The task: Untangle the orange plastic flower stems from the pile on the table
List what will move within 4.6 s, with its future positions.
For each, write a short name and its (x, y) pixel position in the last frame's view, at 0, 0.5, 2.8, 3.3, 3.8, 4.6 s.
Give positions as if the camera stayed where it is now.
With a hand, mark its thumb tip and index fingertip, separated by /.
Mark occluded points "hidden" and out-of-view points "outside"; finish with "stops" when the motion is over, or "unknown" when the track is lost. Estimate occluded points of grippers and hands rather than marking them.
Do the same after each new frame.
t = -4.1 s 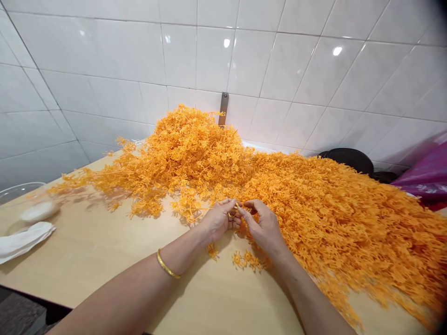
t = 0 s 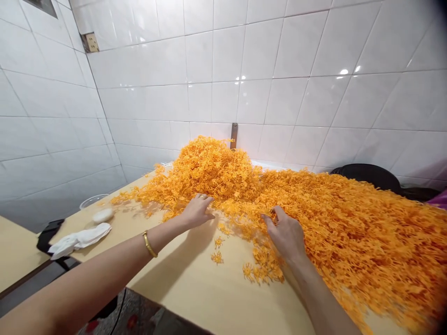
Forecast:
long orange plastic flower stem: hidden hidden (217, 175) (214, 187) (232, 225) (248, 226)
clump of orange plastic florets: (263, 269) (263, 269) (253, 231) hidden hidden hidden
left hand: (215, 216)/(216, 206) (200, 188)/(200, 187) (212, 169)/(217, 163) (213, 180)/(216, 177) (233, 207)/(228, 203) (230, 206)/(228, 203)
right hand: (265, 215)/(269, 217) (275, 207)/(277, 216) (239, 241)/(236, 224) (216, 241)/(214, 225) (265, 209)/(262, 205) (254, 205)/(256, 213)

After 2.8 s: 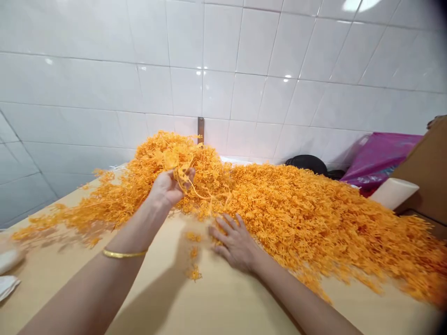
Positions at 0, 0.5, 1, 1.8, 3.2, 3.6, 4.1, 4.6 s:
long orange plastic flower stem: (187, 179) (185, 194) (209, 231) (226, 230) (225, 222) (234, 223) (234, 238) (206, 241)
left hand: (181, 172)/(185, 165) (183, 186)/(186, 182) (208, 211)/(202, 209) (205, 210)/(202, 208) (214, 213)/(209, 210) (200, 206)/(195, 210) (186, 205)/(196, 203) (186, 199)/(201, 202)
right hand: (217, 247)/(212, 229) (193, 255)/(188, 237) (240, 208)/(237, 203) (230, 207)/(232, 215) (228, 212)/(234, 210) (251, 200)/(254, 208) (273, 211)/(236, 225) (219, 217)/(217, 221)

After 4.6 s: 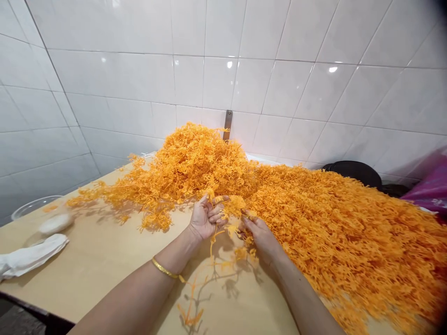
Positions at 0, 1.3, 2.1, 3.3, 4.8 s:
long orange plastic flower stem: (225, 240) (231, 256) (235, 253) (238, 262) (236, 269)
left hand: (208, 193)/(223, 198) (244, 220)/(243, 224) (250, 223)/(248, 223) (250, 221)/(249, 228) (252, 222)/(244, 225)
right hand: (241, 217)/(238, 221) (263, 207)/(262, 209) (257, 211)/(257, 209) (256, 211)/(256, 223) (261, 205)/(264, 217)

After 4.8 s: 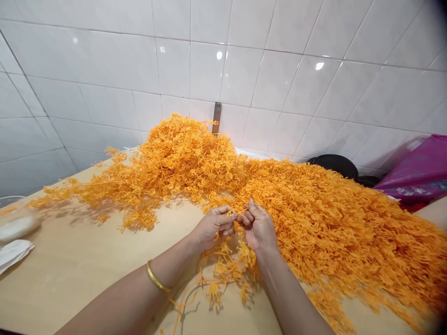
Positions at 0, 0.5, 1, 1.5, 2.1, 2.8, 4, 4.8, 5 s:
long orange plastic flower stem: (223, 263) (223, 265) (223, 263) (221, 255) (215, 258) (215, 260) (223, 266) (230, 266) (222, 266)
left hand: (239, 216)/(231, 219) (231, 213)/(229, 216) (238, 225)/(235, 221) (234, 220)/(232, 221) (229, 210)/(230, 219) (226, 205)/(230, 208) (232, 220)/(230, 221) (228, 211)/(223, 214) (223, 206)/(220, 208)
right hand: (249, 198)/(252, 211) (277, 195)/(278, 196) (241, 213)/(235, 209) (237, 214)/(235, 209) (290, 195)/(291, 197) (228, 219)/(231, 223) (235, 213)/(237, 222) (227, 224)/(226, 217) (227, 226)/(228, 217)

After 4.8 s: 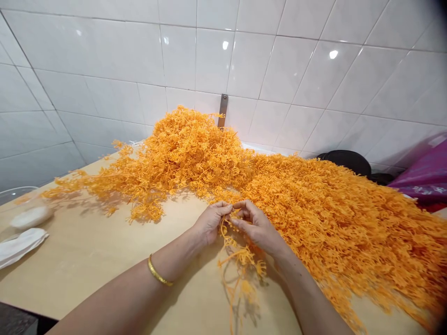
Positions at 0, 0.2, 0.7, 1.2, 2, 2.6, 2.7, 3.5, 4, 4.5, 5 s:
long orange plastic flower stem: (237, 261) (229, 260) (234, 260) (227, 260) (232, 260) (232, 260) (226, 266) (216, 259) (244, 256) (232, 248) (224, 254)
left hand: (235, 206)/(230, 209) (230, 201)/(226, 203) (236, 204)/(236, 206) (237, 206)/(233, 208) (246, 206)/(235, 212) (247, 210)/(239, 214) (243, 210)/(236, 215) (232, 197)/(231, 203) (243, 203)/(237, 208) (230, 198)/(226, 202) (230, 198)/(227, 200)
right hand: (234, 219)/(233, 212) (234, 221)/(235, 212) (242, 205)/(236, 213) (235, 216)/(239, 218) (251, 201)/(250, 206) (261, 195)/(262, 202) (276, 193)/(278, 200) (233, 217)/(236, 227) (253, 198)/(253, 214) (281, 195)/(279, 189) (234, 216)/(231, 206)

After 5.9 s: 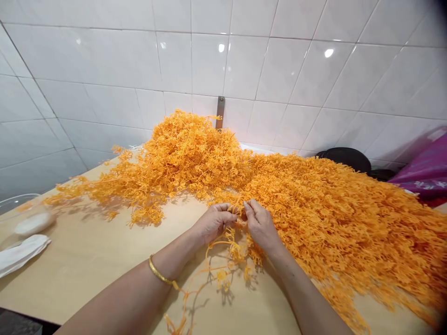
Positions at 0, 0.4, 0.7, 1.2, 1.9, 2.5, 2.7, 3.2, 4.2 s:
long orange plastic flower stem: (226, 256) (225, 258) (223, 256) (223, 258) (216, 253) (224, 231) (240, 240) (225, 249) (218, 256)
left hand: (241, 216)/(238, 214) (242, 216)/(237, 220) (239, 208)/(236, 218) (235, 209)/(231, 218) (231, 200)/(228, 202) (231, 199)/(237, 208) (232, 200)/(243, 218) (244, 221)/(242, 219) (239, 208)/(244, 223)
right hand: (244, 205)/(245, 216) (237, 210)/(243, 222) (247, 199)/(246, 218) (253, 196)/(252, 212) (236, 217)/(236, 221) (264, 198)/(262, 198) (252, 204)/(251, 198) (246, 209)/(241, 205) (302, 192)/(305, 189)

